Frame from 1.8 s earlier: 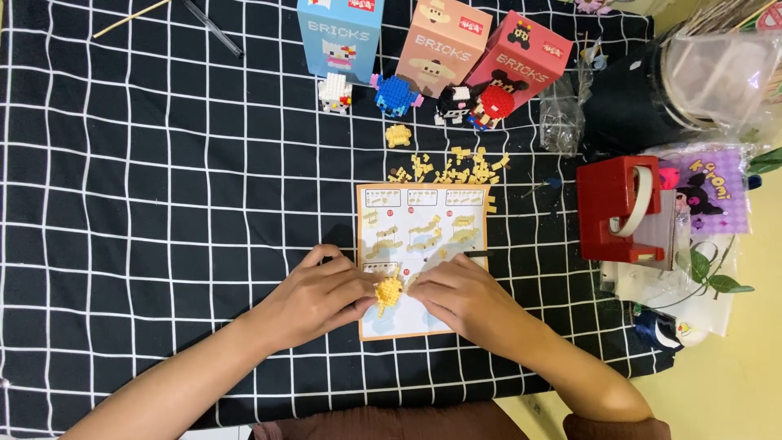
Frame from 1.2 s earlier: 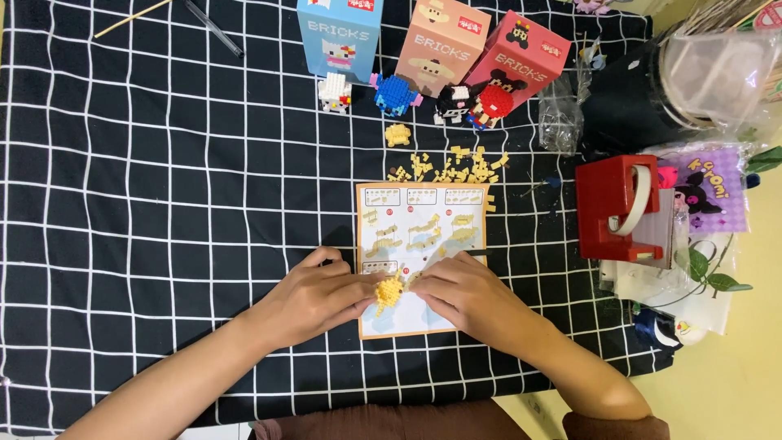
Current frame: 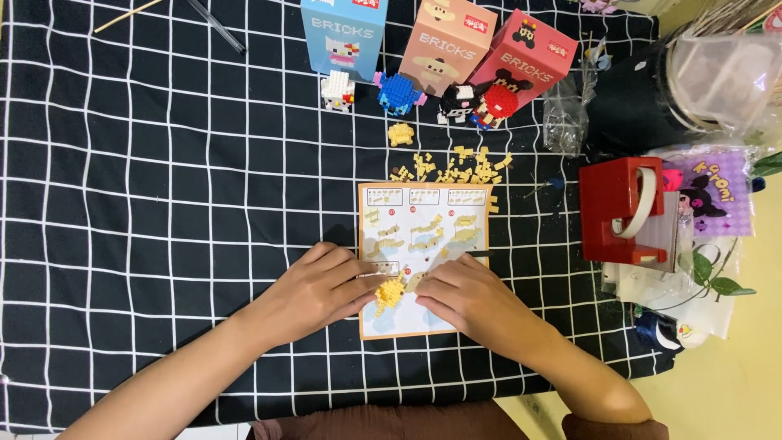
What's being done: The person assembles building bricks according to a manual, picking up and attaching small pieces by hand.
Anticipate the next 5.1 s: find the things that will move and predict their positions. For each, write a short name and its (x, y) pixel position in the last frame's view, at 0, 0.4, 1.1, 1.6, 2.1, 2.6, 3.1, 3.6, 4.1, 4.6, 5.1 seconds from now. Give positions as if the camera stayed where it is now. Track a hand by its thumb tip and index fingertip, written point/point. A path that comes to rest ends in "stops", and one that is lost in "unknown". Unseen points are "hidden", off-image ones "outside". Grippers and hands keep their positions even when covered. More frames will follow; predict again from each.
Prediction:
partly built yellow brick model: (389, 293) (388, 293) (389, 293) (389, 293) (389, 293) (388, 294) (389, 291) (385, 290) (399, 283) (402, 301) (399, 299)
left hand: (376, 294)/(380, 283) (376, 295)/(379, 283) (376, 295)/(379, 283) (375, 294)/(378, 283) (375, 294)/(378, 283) (377, 298)/(375, 287) (382, 307)/(383, 305) (385, 299)/(386, 270) (403, 294)/(412, 273) (416, 311)/(419, 298) (412, 306)/(414, 293)
right hand: (421, 300)/(417, 297) (418, 300)/(413, 296) (417, 305)/(419, 304) (420, 305)/(422, 307) (421, 306)/(424, 306) (416, 311)/(421, 308) (404, 295)/(400, 291) (394, 299)/(397, 288) (414, 288)/(419, 286) (415, 303)/(424, 301) (417, 302)/(422, 302)

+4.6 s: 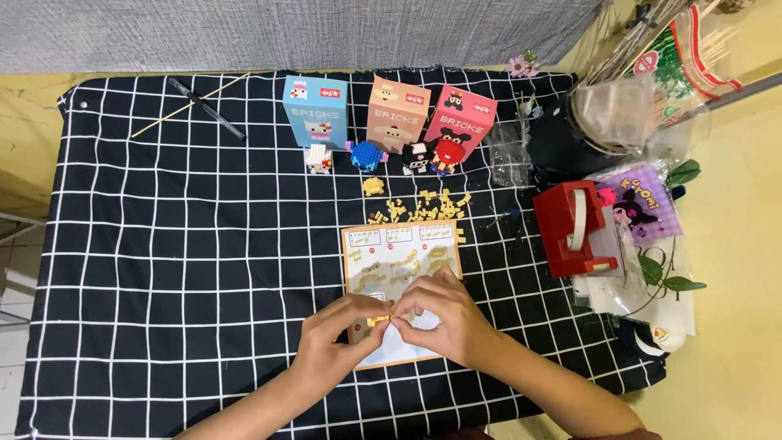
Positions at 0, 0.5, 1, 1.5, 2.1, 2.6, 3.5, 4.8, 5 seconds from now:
thin black brick piece: (453, 280) (453, 280) (453, 280) (453, 280) (453, 280) (455, 282) (413, 297) (400, 304) (400, 305)
left hand: (389, 327)/(389, 314) (386, 324)/(386, 311) (384, 319)/(386, 307) (384, 319)/(385, 305) (381, 315)/(383, 304) (385, 318)/(383, 297) (388, 327)/(382, 302) (372, 313)/(383, 304) (373, 315)/(380, 307)
right hand: (391, 324)/(398, 320) (392, 322)/(396, 321) (391, 319)/(392, 314) (392, 317)/(392, 314) (390, 314)/(392, 313) (446, 295)/(448, 290) (425, 311)/(410, 298) (412, 312)/(400, 307) (415, 314)/(399, 309)

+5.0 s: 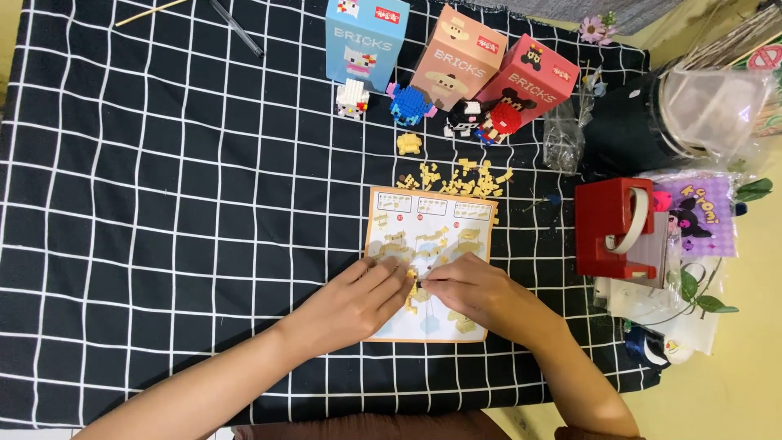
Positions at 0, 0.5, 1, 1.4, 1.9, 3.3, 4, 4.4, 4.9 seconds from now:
left hand: (396, 294)/(404, 286) (395, 294)/(402, 289) (395, 294)/(400, 290) (393, 292)/(401, 287) (415, 315)/(402, 288) (388, 292)/(390, 290) (387, 293)/(391, 296) (387, 293)/(392, 294) (397, 309)/(397, 292)

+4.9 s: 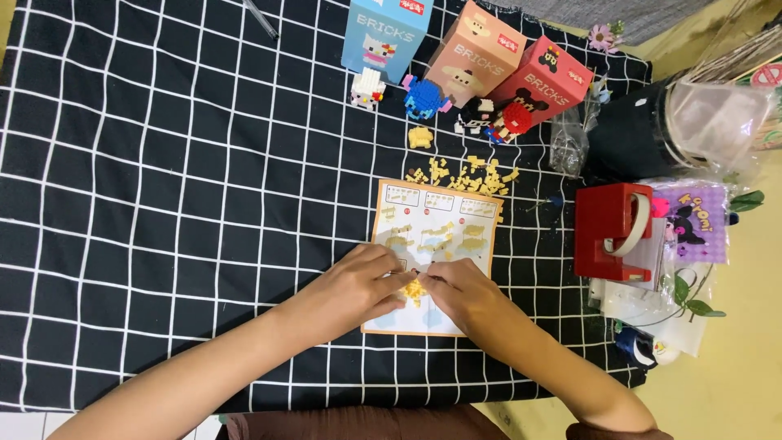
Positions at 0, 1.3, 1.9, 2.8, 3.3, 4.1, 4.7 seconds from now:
thin black brick piece: hidden (415, 273) (414, 273) (416, 272) (414, 272) (414, 273) (429, 260)
right hand: (435, 293)/(422, 284) (431, 286)/(424, 289) (429, 283)/(419, 281) (431, 277)/(421, 280) (430, 283)/(423, 282) (429, 281)/(421, 288) (438, 267)/(423, 255)

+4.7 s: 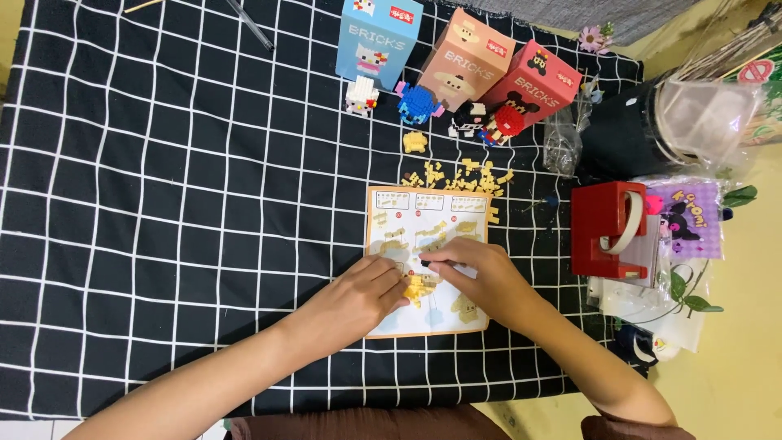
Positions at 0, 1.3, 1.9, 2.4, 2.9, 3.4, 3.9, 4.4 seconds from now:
thin black brick piece: (426, 262) (413, 275) (413, 274) (413, 276) (414, 273) (446, 280) (478, 287) (481, 274)
left hand: (408, 297)/(404, 287) (409, 295)/(400, 288) (408, 297)/(403, 292) (409, 303)/(400, 292) (407, 296)/(401, 291) (418, 308)/(409, 288) (406, 303)/(404, 275) (398, 312)/(411, 261)
right hand: (435, 268)/(421, 257) (429, 295)/(417, 290) (424, 286)/(421, 293) (437, 304)/(420, 283) (435, 279)/(414, 274) (470, 273)/(447, 272) (459, 281)/(455, 285) (466, 281)/(458, 272)

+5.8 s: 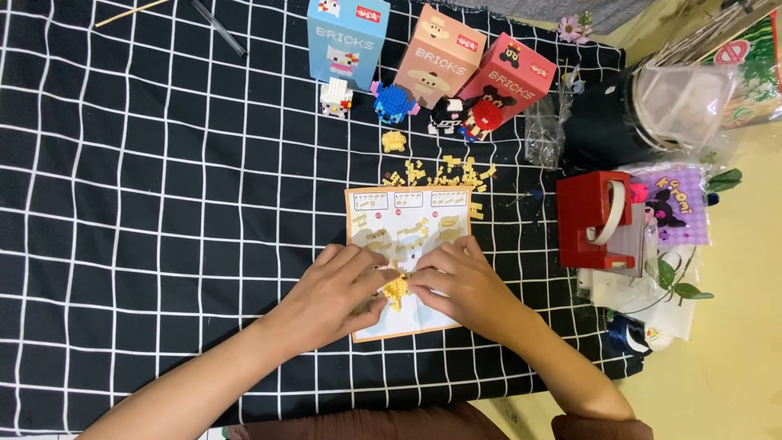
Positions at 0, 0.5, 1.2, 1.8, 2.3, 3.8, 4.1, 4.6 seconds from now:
left hand: (384, 298)/(394, 280) (381, 293)/(388, 289) (382, 294)/(392, 287) (381, 294)/(390, 285) (383, 296)/(391, 286) (383, 290)/(382, 291) (383, 288)/(380, 289) (387, 294)/(391, 281)
right hand: (414, 286)/(414, 286) (410, 285)/(411, 284) (412, 278)/(419, 285) (409, 280)/(412, 286) (415, 276)/(412, 277) (411, 275)/(412, 277) (407, 282)/(402, 275) (412, 289)/(408, 287)

